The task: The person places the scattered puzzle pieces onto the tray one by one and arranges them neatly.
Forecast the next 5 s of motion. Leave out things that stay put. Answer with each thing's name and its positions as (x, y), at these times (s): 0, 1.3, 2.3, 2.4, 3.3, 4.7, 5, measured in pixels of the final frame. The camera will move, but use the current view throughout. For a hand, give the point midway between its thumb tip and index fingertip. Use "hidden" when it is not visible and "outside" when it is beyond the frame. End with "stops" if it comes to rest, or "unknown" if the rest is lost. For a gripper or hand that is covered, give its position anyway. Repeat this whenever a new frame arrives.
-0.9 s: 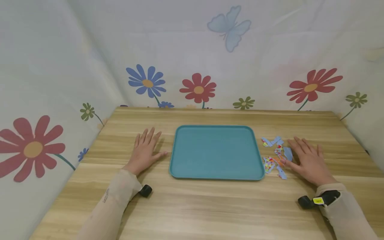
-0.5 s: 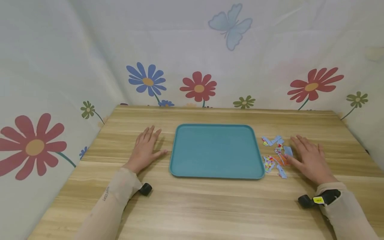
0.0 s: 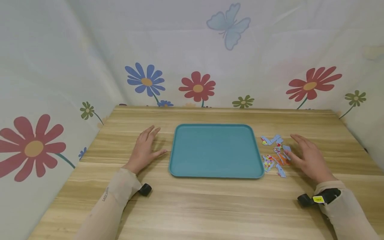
multicolored patterned puzzle piece: (269, 163) (269, 163) (268, 161) (268, 161) (270, 163) (268, 154) (264, 149)
left hand: (161, 139) (167, 141) (171, 148) stops
right hand: (282, 142) (268, 152) (260, 162) (260, 163) (260, 163) (261, 156) (256, 150)

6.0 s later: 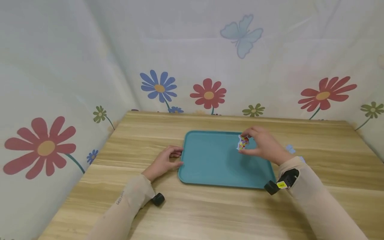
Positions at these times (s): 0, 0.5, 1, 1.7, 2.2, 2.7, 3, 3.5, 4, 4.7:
multicolored patterned puzzle piece: (243, 143) (229, 144) (218, 146) (211, 150) stops
right hand: (236, 144) (223, 144) (211, 146) (204, 149) (204, 151) (206, 145) (209, 141) (218, 135) (233, 135) (255, 145)

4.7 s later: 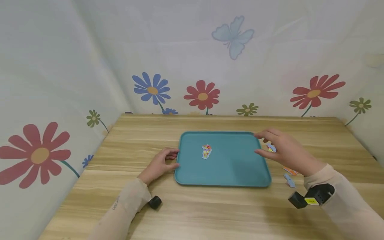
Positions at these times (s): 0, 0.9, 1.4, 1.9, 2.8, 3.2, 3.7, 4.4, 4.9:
small light blue puzzle piece: (290, 181) (290, 181) (290, 181) (290, 181) (287, 178) (287, 178) (287, 176) (286, 170) (280, 160)
right hand: (250, 145) (268, 161) (274, 169) (277, 174) (279, 179) (279, 179) (279, 177) (279, 170) (273, 161)

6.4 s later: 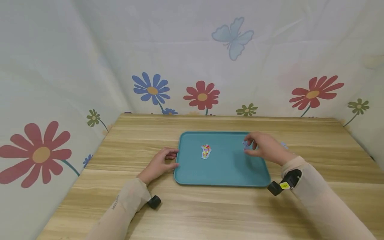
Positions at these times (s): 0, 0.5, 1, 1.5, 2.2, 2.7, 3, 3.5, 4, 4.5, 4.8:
small light blue puzzle piece: (247, 145) (237, 145) (228, 148) (221, 150) (215, 152) stops
right hand: (240, 147) (230, 147) (222, 148) (215, 150) (210, 152) (210, 153) (210, 153) (212, 149) (218, 142) (224, 140) (228, 141)

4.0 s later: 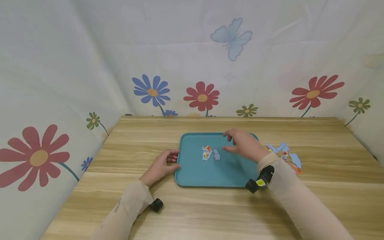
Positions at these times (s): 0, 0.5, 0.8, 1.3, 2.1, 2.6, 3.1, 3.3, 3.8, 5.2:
right hand: (219, 143) (225, 141) (229, 141) (238, 142) (257, 148) (265, 155) (273, 161) (276, 164) (280, 169) (283, 170)

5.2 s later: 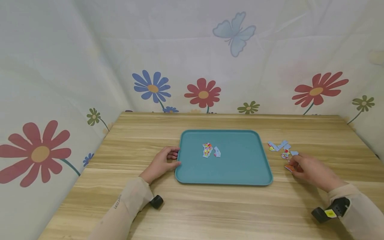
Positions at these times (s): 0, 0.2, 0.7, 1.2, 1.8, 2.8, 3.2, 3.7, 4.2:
narrow orange puzzle piece: (290, 168) (290, 168) (290, 169) (289, 170) (289, 171) (283, 157) (275, 151) (265, 147) (254, 144)
right hand: (284, 169) (283, 169) (282, 169) (282, 171) (283, 172) (276, 159) (269, 153) (258, 148) (249, 146)

